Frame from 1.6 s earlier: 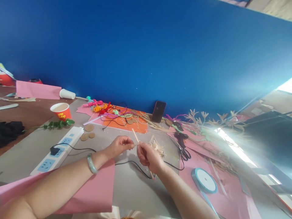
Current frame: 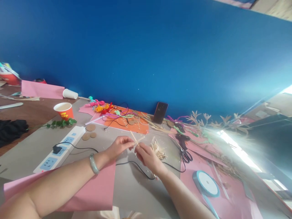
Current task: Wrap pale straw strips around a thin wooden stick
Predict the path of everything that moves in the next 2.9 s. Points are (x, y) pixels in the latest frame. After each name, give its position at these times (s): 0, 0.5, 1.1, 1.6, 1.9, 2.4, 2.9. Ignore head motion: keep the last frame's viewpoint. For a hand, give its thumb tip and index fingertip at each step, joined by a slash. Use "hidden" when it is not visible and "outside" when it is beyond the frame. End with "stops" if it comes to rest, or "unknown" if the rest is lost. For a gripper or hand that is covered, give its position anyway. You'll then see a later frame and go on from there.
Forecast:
thin wooden stick: (143, 154) (142, 154) (148, 150) stops
right hand: (137, 145)/(138, 152) (137, 144)/(138, 155) (140, 143)/(142, 146) (138, 145)/(141, 150) stops

